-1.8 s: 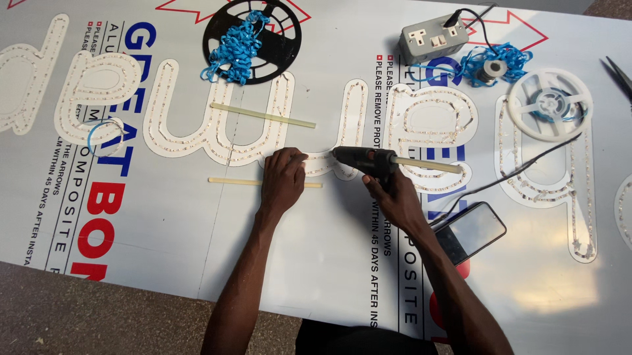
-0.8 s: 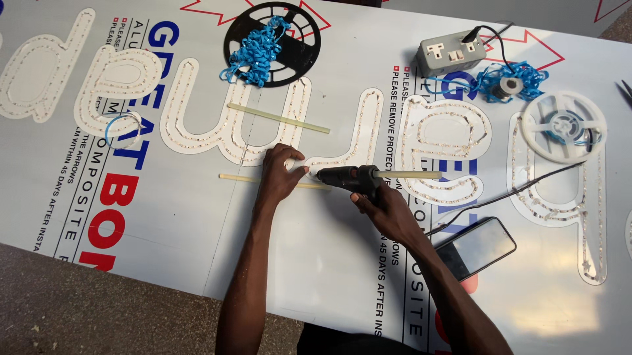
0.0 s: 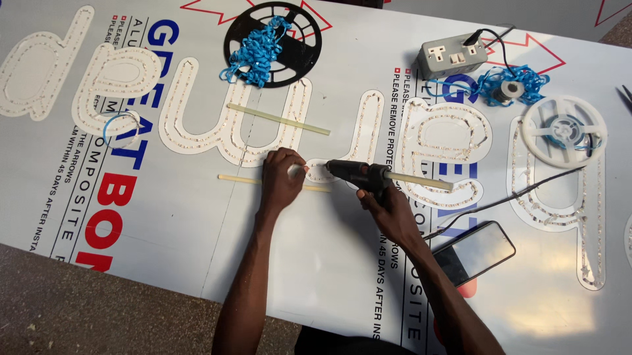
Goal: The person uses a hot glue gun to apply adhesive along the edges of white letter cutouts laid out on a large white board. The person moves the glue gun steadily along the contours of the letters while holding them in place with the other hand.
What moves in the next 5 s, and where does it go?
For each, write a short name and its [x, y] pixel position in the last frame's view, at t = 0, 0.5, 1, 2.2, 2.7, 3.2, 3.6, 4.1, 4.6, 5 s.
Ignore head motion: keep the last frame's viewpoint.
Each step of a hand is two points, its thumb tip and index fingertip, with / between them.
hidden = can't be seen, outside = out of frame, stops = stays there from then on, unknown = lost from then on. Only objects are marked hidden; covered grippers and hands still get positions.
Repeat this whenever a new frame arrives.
black hot glue gun: [363, 176] [354, 173] [354, 172] [380, 172] [379, 173] [376, 176] [423, 177] [411, 183] [389, 185] [394, 185]
left hand: [305, 168]/[304, 167] [295, 168]/[303, 168] [294, 166]/[302, 167] [298, 163]/[302, 161] [299, 163]/[302, 161] [298, 163]/[303, 161] [294, 161]/[300, 160] [342, 192]/[339, 178] [336, 191]/[332, 179] [337, 192]/[335, 183]
right hand: [358, 193]/[368, 197] [350, 187]/[359, 191] [351, 189]/[358, 192] [373, 185]/[378, 189] [372, 188]/[379, 194] [372, 191]/[379, 198] [416, 194]/[420, 190] [408, 199]/[404, 192] [388, 199]/[387, 201] [389, 199]/[391, 201]

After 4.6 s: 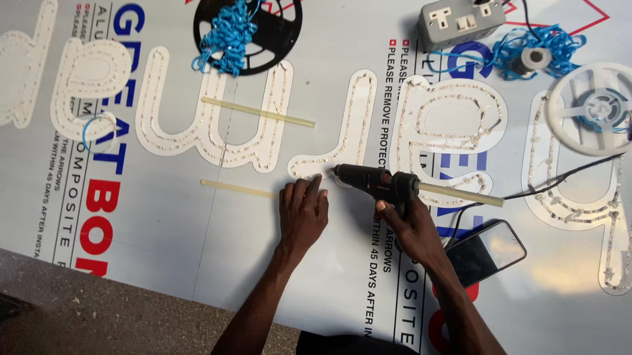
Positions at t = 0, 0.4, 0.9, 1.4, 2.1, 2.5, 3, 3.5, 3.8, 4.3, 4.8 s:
black hot glue gun: [381, 184] [385, 187] [383, 185] [415, 177] [405, 171] [404, 173] [412, 158] [405, 140] [398, 138] [393, 140] [417, 145]
left hand: [324, 191]/[321, 176] [326, 192]/[324, 180] [328, 190]/[329, 183] [345, 195]/[341, 199] [344, 189]/[343, 195] [343, 189]/[343, 197] [335, 105]/[337, 100] [330, 63]/[329, 63] stops
right hand: [379, 202]/[380, 201] [378, 204]/[382, 204] [378, 203]/[383, 203] [404, 191]/[408, 191] [396, 188]/[402, 189] [395, 188]/[400, 192] [405, 172]/[408, 173] [397, 156]/[399, 159] [389, 150]/[393, 153] [386, 154]/[391, 161] [405, 161]/[410, 165]

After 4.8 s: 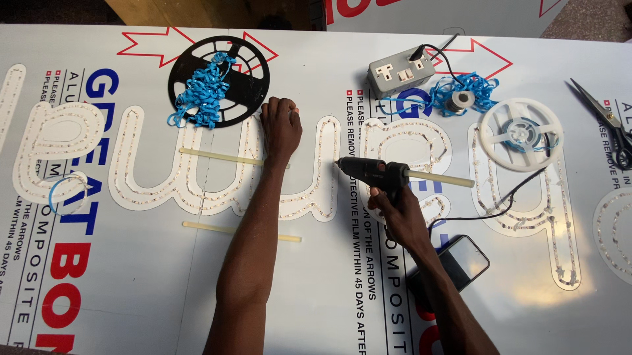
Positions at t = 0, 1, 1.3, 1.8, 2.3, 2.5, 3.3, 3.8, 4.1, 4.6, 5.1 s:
black hot glue gun: [378, 174] [376, 171] [366, 148] [360, 132] [360, 133] [375, 130] [373, 138] [380, 143] [403, 164] [458, 206] [531, 250]
black smartphone: [457, 264] [457, 264] [457, 264] [457, 264] [457, 264] [457, 264] [457, 264] [457, 264] [457, 264] [457, 264] [447, 277]
left hand: [295, 111]/[294, 110] [294, 111]/[293, 111] [297, 109]/[293, 109] [298, 109]/[293, 109] [297, 108]/[293, 109] [297, 108]/[293, 109] [296, 108]/[293, 109] [296, 109]/[292, 108] [296, 114]/[293, 109] [310, 149]/[310, 133] [443, 299]/[439, 248]
right hand: [370, 188]/[376, 192] [366, 185]/[372, 192] [359, 162]/[366, 167] [352, 146]/[360, 151] [352, 144]/[361, 150] [361, 145]/[370, 150] [364, 151]/[372, 159] [371, 154]/[377, 159] [397, 178]/[398, 173] [457, 223]/[445, 214] [508, 262]/[514, 246]

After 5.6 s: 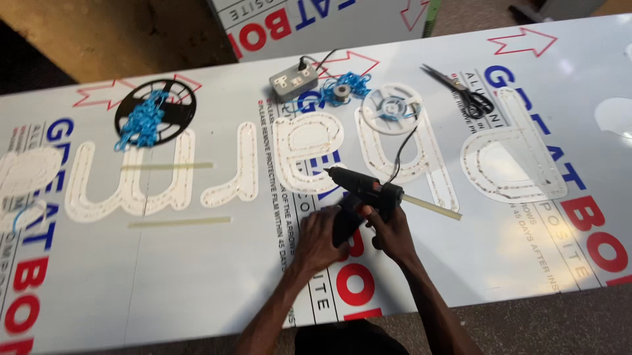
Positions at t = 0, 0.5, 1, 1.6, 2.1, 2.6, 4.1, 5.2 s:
black hot glue gun: [367, 190] [307, 179] [225, 172] [201, 172] [221, 166] [229, 158] [233, 154] [184, 136]
black smartphone: [347, 219] [244, 229] [213, 247] [186, 254] stops
yellowish glue stick: [180, 223] [180, 223] [180, 223] [182, 201] [170, 181] [168, 131] [224, 103] [224, 103]
pale greenish glue stick: [166, 167] [166, 167] [166, 167] [166, 167] [166, 167] [171, 140] [226, 99] [226, 99]
black reel with tangled blue ribbon: [155, 113] [155, 113] [155, 113] [155, 113] [155, 113] [155, 113] [113, 102] [102, 107]
left hand: [347, 248]/[339, 206] [243, 259]/[233, 225] [192, 269]/[206, 239] [182, 204]/[189, 200] [180, 183]/[183, 184] [179, 143]/[175, 130] [139, 129]/[125, 123] [168, 145]/[162, 138]
right hand: [363, 207]/[368, 200] [301, 202]/[303, 184] [217, 192]/[226, 178] [193, 194]/[201, 178] [212, 183]/[220, 173] [214, 167]/[226, 163] [221, 165]/[230, 163] [178, 145]/[190, 151]

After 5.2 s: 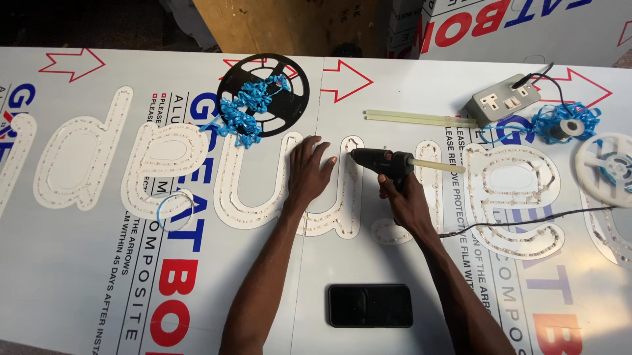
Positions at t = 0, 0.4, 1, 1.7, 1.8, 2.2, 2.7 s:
black hot glue gun: [385, 163] [383, 161] [392, 162] [387, 162] [388, 162] [388, 172] [402, 198]
left hand: [336, 158]/[328, 146] [336, 159]/[329, 146] [336, 159]/[329, 146] [335, 160]/[328, 146] [335, 159]/[328, 146] [335, 158]/[328, 147] [324, 172]/[314, 157]
right hand: [379, 174]/[386, 182] [374, 173]/[384, 179] [385, 173]/[392, 178] [379, 173]/[391, 178] [381, 173]/[392, 179] [375, 183]/[389, 183] [395, 212]/[400, 206]

